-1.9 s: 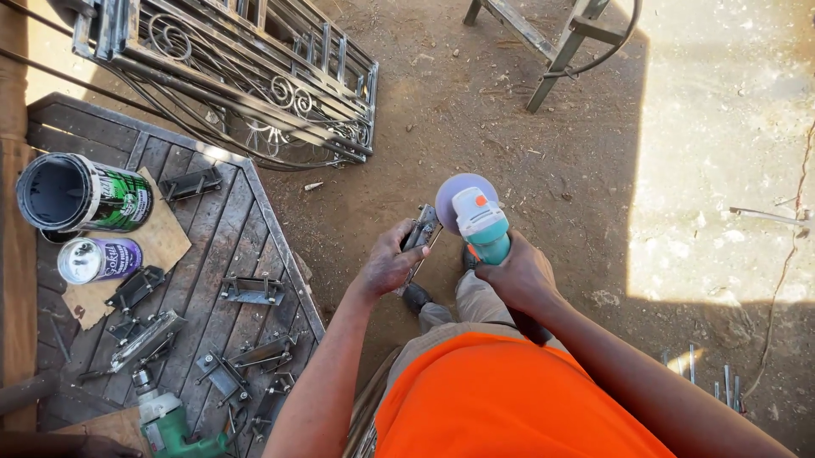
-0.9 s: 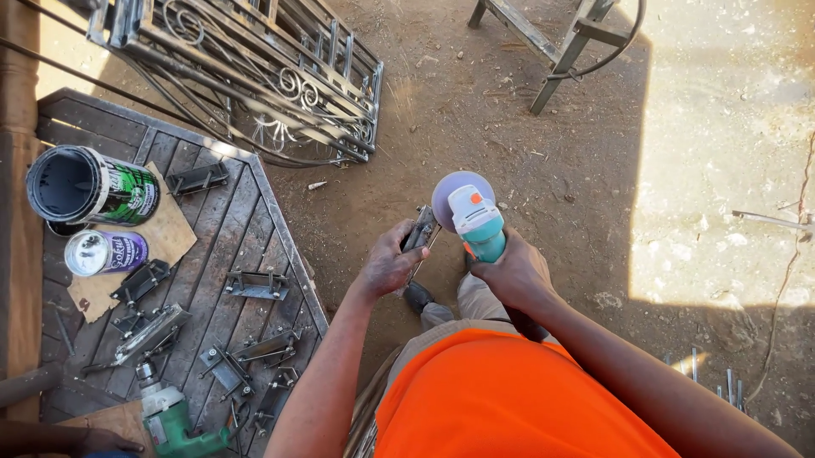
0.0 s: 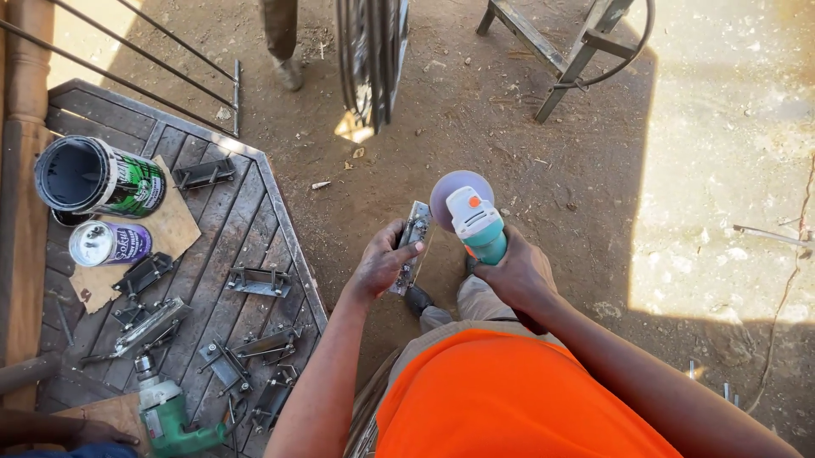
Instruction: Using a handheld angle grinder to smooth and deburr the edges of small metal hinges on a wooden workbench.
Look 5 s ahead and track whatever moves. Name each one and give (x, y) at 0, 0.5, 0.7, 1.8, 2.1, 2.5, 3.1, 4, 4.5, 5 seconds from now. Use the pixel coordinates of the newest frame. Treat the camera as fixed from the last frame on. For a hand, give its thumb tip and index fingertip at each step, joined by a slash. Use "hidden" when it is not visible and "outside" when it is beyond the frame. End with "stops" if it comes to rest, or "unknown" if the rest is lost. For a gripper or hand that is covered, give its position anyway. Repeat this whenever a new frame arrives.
teal and white angle grinder: (476, 224) (480, 226) (480, 226) (485, 218) (493, 212) (491, 212) (488, 220) (479, 234) stops
steel hinge with bolts: (410, 248) (418, 251) (418, 253) (426, 239) (432, 238) (434, 240) (431, 226) (425, 220) (423, 219) (420, 216)
left hand: (427, 248)/(420, 240) (432, 251)/(428, 242) (431, 252)/(427, 243) (443, 238)/(438, 230) (445, 239)/(439, 231) (449, 237)/(446, 227) (429, 201)/(441, 211) (398, 185)/(410, 190) (396, 183)/(426, 197) (396, 175)/(430, 185)
right hand: (472, 267)/(492, 242) (474, 268)/(497, 247) (475, 265)/(497, 246) (482, 257)/(503, 239) (487, 253)/(508, 237) (487, 250)/(507, 233) (489, 260)/(505, 241) (488, 278)/(495, 253) stops

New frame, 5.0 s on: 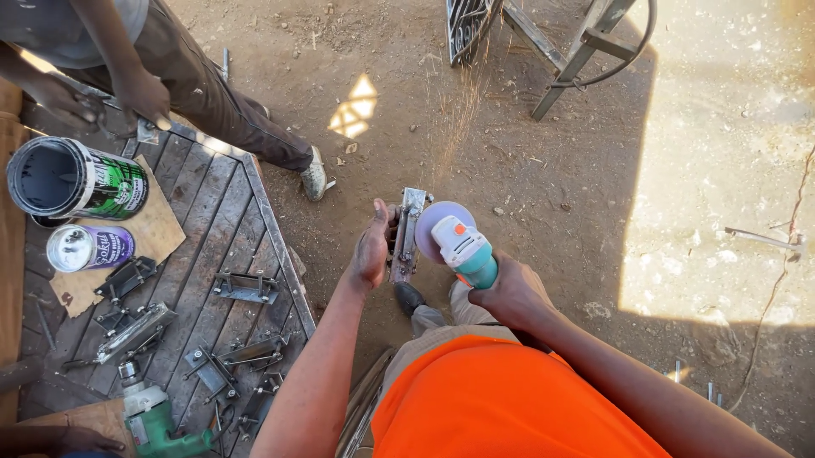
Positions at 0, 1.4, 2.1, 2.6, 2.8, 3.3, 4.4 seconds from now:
teal and white angle grinder: (463, 251) (465, 269) (460, 265) (459, 265) (458, 266) (459, 268) (454, 271)
steel hinge with bolts: (407, 234) (392, 208) stops
left hand: (383, 194)/(419, 200) (398, 190)/(395, 194) (396, 197)/(393, 199) stops
right hand: (472, 297)/(480, 270) (474, 317)/(485, 286) (475, 316)/(480, 284) (470, 314)/(477, 284) (467, 314)/(478, 283) (468, 315)/(480, 288) (464, 319)/(479, 291)

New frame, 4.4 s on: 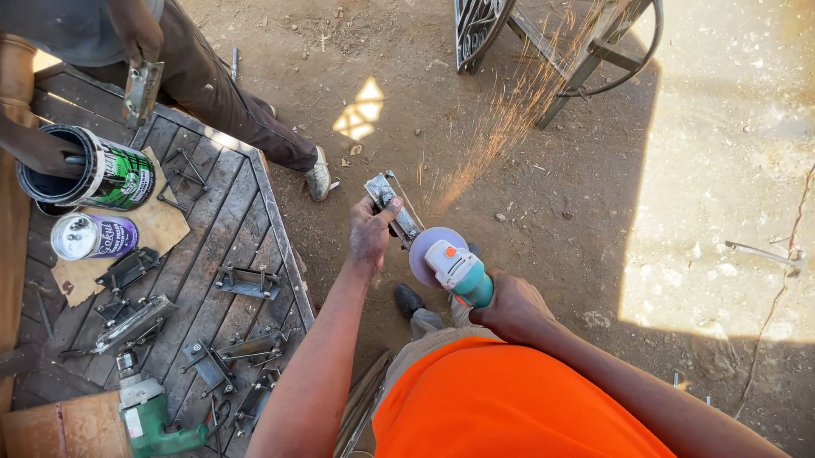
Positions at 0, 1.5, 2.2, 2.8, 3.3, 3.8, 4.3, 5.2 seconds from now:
teal and white angle grinder: (458, 271) (464, 277) (464, 264) (454, 280) (459, 264) (459, 272) (465, 262) (465, 255)
steel hinge with bolts: (395, 210) (380, 199) (371, 188) (377, 189) (377, 196) (377, 197) (371, 205) (372, 209)
left hand: (404, 194)/(399, 199) (374, 183)/(370, 187) (356, 178)/(353, 182) (362, 178)/(361, 183) (370, 185)/(369, 190) (362, 186)/(361, 183) (325, 186)/(351, 167) (332, 186)/(357, 180)
right hand: (467, 319)/(482, 291) (470, 323)/(484, 294) (482, 316)/(482, 295) (470, 327)/(472, 305) (478, 314)/(478, 296) (480, 322)/(477, 301) (483, 317)/(483, 298) (480, 311)/(482, 283)

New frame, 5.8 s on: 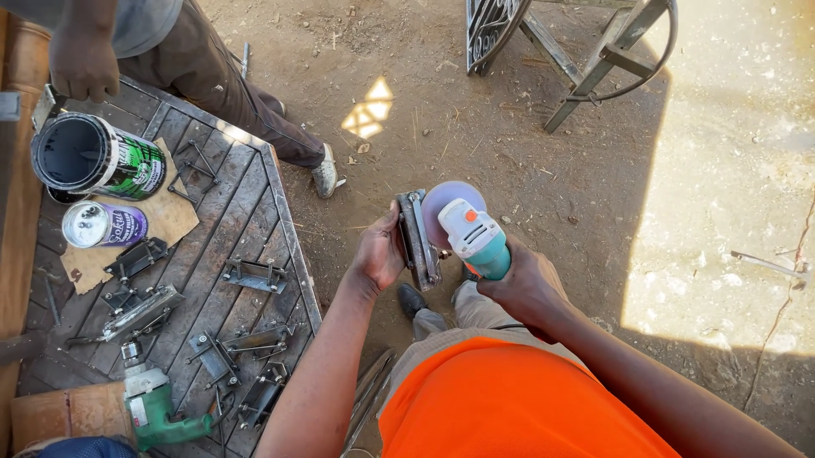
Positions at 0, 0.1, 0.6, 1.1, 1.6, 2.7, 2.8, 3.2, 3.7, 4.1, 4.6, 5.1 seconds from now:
teal and white angle grinder: (474, 235) (474, 235) (475, 250) (487, 224) (486, 234) (495, 231) (496, 232) (499, 225) (490, 235) (503, 237) (494, 238) (493, 236)
steel hinge with bolts: (418, 240) (419, 240) (420, 242) (421, 263) (419, 261) (419, 261) (415, 262) (418, 272) (422, 278) (426, 277) (413, 258) (411, 257)
left hand: (399, 200)/(422, 202) (398, 204)/(420, 204) (401, 204)/(423, 205) (416, 225)/(430, 233) (415, 220)/(430, 231) (424, 224)/(433, 233) (418, 224)/(427, 233) (420, 236)/(431, 248) (433, 244)/(439, 255) (446, 250)/(445, 258) (434, 233)/(435, 239) (433, 233)/(431, 240)
right hand: (484, 288)/(490, 260) (485, 288)/(491, 260) (483, 299)/(490, 270) (487, 278)/(499, 251) (488, 286)/(496, 261) (501, 284)/(505, 267) (500, 287)/(504, 268) (500, 280)/(507, 255) (493, 285)/(501, 258) (503, 289)/(512, 268) (503, 293)/(503, 275) (496, 289)/(503, 269)

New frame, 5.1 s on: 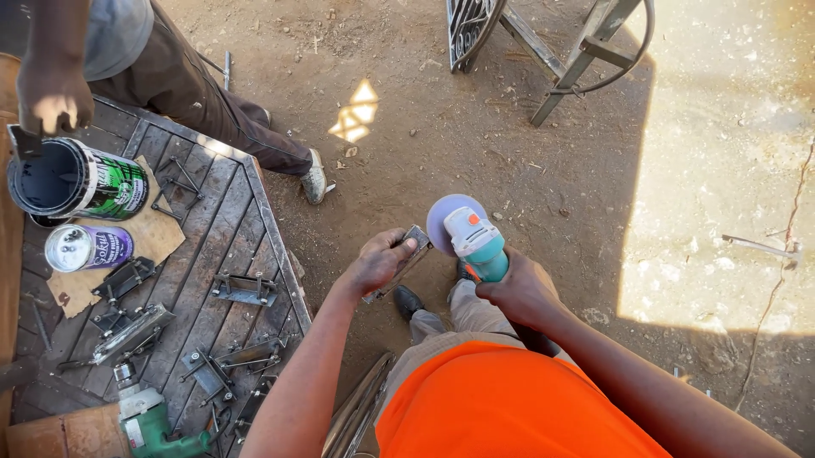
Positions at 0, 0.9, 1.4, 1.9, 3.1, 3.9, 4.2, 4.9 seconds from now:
teal and white angle grinder: (475, 240) (470, 251) (466, 250) (475, 253) (449, 257) (430, 267) (438, 265) (439, 236)
steel hinge with bolts: (397, 263) (405, 261) (403, 259) (401, 260) (360, 248) (145, 314) stops
steel hinge with bolts: (244, 290) (244, 290) (244, 290) (244, 290) (244, 290) (244, 290) (263, 284) (364, 278)
left hand: (417, 239)/(417, 245) (433, 264)/(426, 255) (431, 266)/(422, 256) (388, 200)/(411, 236) (344, 226)/(348, 235) (240, 310)/(236, 269) (278, 297)/(261, 271) (353, 259)/(369, 259)
right hand: (480, 294)/(487, 273) (479, 297)/(494, 271) (474, 296)/(489, 269) (478, 301)/(493, 273) (463, 311)/(464, 300) (445, 314)/(451, 300) (448, 312)/(456, 294) (443, 285)/(452, 267)

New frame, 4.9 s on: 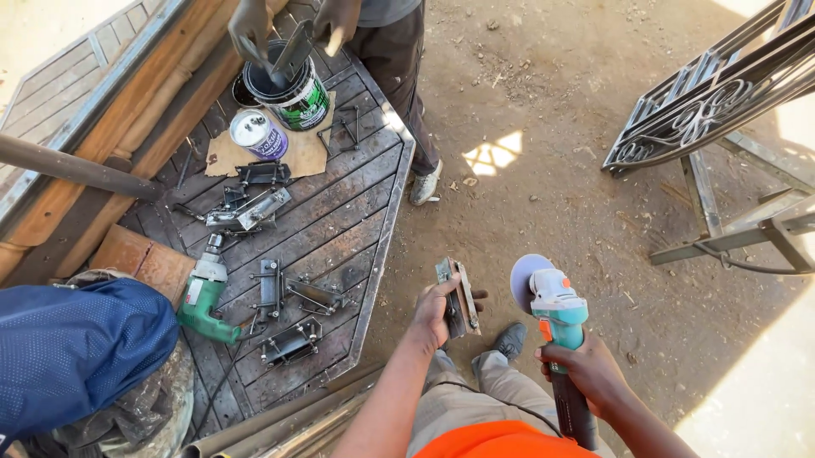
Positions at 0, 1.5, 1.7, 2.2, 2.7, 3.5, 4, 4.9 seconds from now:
teal and white angle grinder: (559, 309) (513, 348) (520, 344) (545, 359) (567, 383) (580, 406) (575, 397) (593, 403)
steel hinge with bolts: (457, 298) (442, 299) (450, 308) (482, 336) (496, 355) (499, 374) (502, 348) (491, 370)
left hand: (459, 277)/(469, 285) (429, 276)/(436, 281) (439, 275)/(450, 289) (498, 342)/(495, 339) (508, 363)/(512, 359) (501, 381)/(513, 376) (504, 358)/(510, 358) (494, 358)/(498, 359)
right hand: (537, 353)/(553, 343) (500, 401)/(519, 374) (509, 397)/(531, 371) (528, 406)/(556, 388) (543, 429)/(571, 411) (556, 451)/(583, 440) (558, 451)/(568, 435) (578, 455)/(587, 444)

